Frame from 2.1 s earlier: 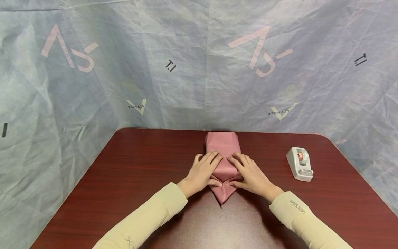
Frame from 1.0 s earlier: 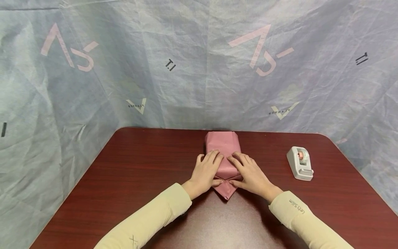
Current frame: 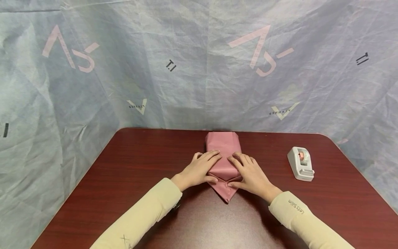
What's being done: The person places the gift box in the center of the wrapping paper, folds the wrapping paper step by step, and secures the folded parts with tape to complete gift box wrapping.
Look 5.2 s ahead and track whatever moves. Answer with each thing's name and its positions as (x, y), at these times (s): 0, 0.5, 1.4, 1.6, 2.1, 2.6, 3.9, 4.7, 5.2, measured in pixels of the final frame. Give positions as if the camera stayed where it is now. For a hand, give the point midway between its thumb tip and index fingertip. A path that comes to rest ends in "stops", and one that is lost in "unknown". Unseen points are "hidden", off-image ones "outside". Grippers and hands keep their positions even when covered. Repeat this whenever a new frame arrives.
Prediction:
right hand: (229, 171) (229, 171) (229, 171) (229, 171) (230, 171) (234, 171) (228, 195) stops

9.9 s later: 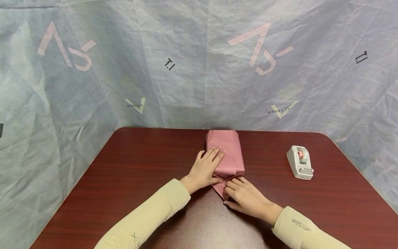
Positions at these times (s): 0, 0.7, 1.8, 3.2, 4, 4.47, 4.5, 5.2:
right hand: (226, 199) (228, 198) (228, 180) (227, 173) (227, 167) (231, 171) stops

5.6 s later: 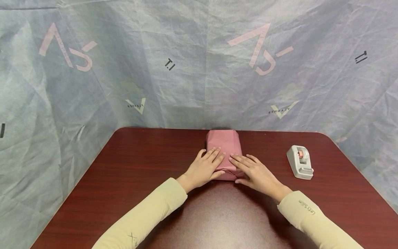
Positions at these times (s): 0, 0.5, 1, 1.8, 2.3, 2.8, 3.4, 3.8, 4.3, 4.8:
right hand: (234, 171) (236, 171) (237, 170) (232, 168) (246, 161) (284, 155) (309, 167) stops

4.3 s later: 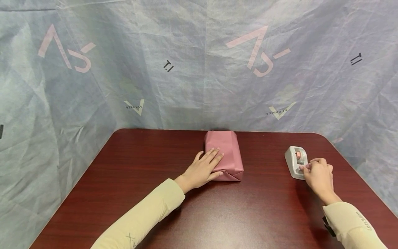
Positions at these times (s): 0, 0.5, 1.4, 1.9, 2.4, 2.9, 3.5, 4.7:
piece of clear tape: hidden hidden (302, 164) (303, 165) (305, 167) (307, 169) (305, 172) (282, 162)
right hand: (306, 169) (305, 169) (308, 167) (309, 167) (311, 169) (311, 170) (310, 175) (284, 163)

